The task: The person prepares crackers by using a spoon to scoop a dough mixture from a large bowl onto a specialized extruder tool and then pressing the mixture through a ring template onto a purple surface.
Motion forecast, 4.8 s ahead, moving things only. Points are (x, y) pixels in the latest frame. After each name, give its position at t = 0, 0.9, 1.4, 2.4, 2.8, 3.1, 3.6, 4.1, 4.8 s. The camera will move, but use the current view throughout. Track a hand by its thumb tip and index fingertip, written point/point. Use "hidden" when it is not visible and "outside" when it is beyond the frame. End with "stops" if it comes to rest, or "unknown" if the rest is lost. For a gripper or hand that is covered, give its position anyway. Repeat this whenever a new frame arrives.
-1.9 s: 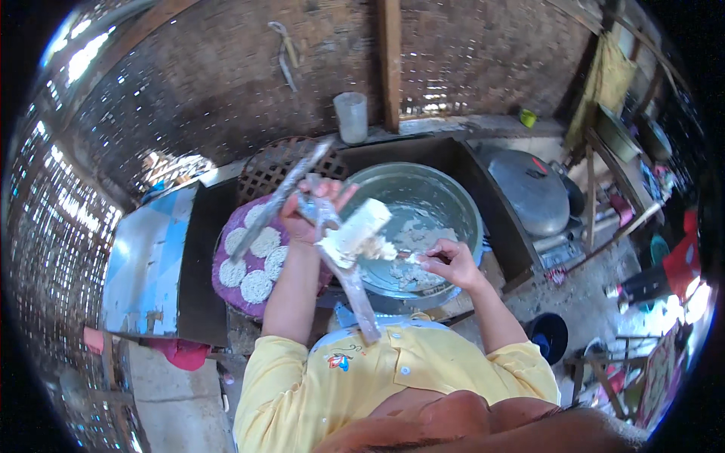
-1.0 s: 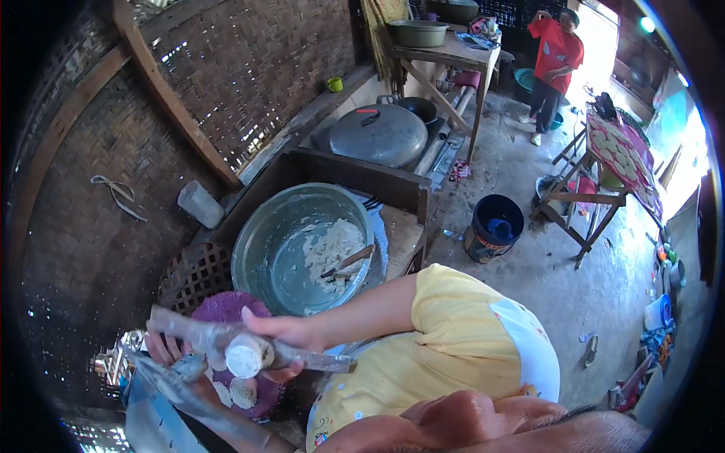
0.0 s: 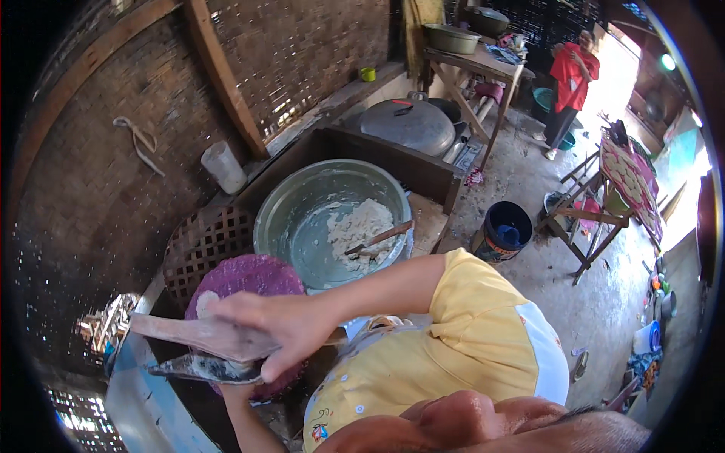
wooden dough extruder press: (221, 345) (250, 292) (251, 294) (227, 284) (223, 422) (222, 425) (220, 430) (219, 436) (218, 441)
round ring template: (248, 348) (248, 348) (248, 348) (248, 348) (270, 325) (268, 326) (263, 328) (268, 326) (256, 297)
left hand: (255, 357)/(221, 331) (154, 296)/(169, 264) (165, 303)/(178, 279) (203, 314)/(200, 287) (216, 390)/(209, 382) unknown
right hand: (272, 375)/(215, 316) (281, 247)/(298, 276) (287, 265)/(307, 275) (265, 290)/(264, 273) (270, 302)/(266, 299) (282, 312)/(278, 313) (273, 305)/(269, 305) (277, 300)/(281, 295) (282, 267)/(286, 263)

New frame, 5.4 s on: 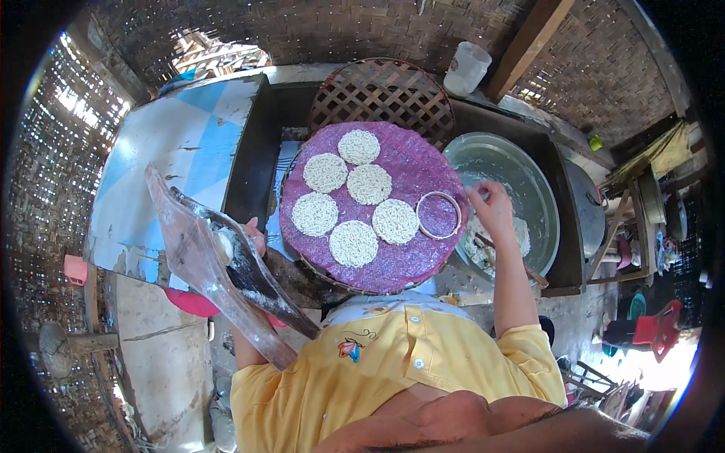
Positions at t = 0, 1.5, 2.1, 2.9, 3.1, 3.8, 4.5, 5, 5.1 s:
wooden dough extruder press: (221, 255) (432, 271) (407, 238) (404, 242) (390, 245) (382, 214) (264, 291) stops
round ring template: (438, 215) (438, 215) (438, 215) (438, 215) (438, 215) (438, 215) (372, 254) stops
left hand: (249, 230)/(255, 216) (296, 194)/(364, 116) (268, 187)/(304, 159) (278, 182)/(312, 174) (265, 184)/(298, 181) (376, 230)/(369, 194) (254, 274)/(269, 258) (298, 269)/(283, 263) (295, 270)/(278, 264)
right hand: (469, 193)/(476, 190) (507, 256)/(449, 278) (456, 221)/(446, 251) (451, 246)/(459, 260) (437, 254)/(446, 267) (447, 249)/(427, 225) (397, 242)/(403, 237) stops

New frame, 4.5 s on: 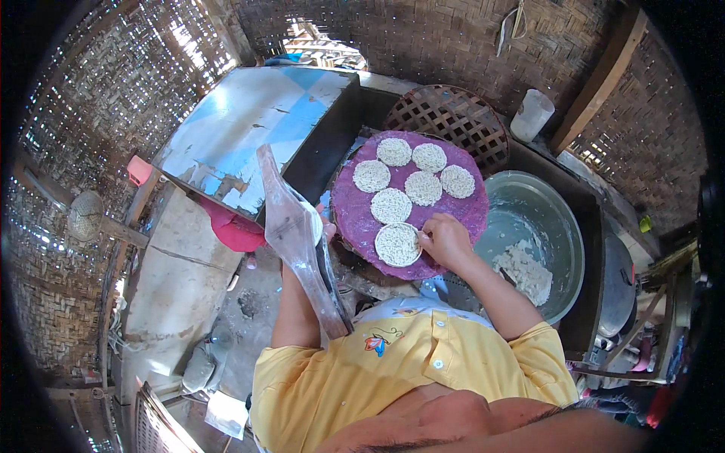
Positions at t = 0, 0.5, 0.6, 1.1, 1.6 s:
wooden dough extruder press: (297, 232) (298, 229) (299, 228) (296, 228) (323, 219)
round ring template: (399, 245) (396, 241) (396, 246) (440, 220) (434, 224)
left hand: (295, 215)/(312, 209) (332, 226)/(322, 216) (328, 224)/(317, 214) (311, 221)/(316, 209) (346, 212)/(340, 199)
right hand: (421, 238)/(429, 236) (420, 236)/(427, 234) (420, 239)/(427, 237) (463, 220)/(467, 220) (471, 205)/(481, 207)

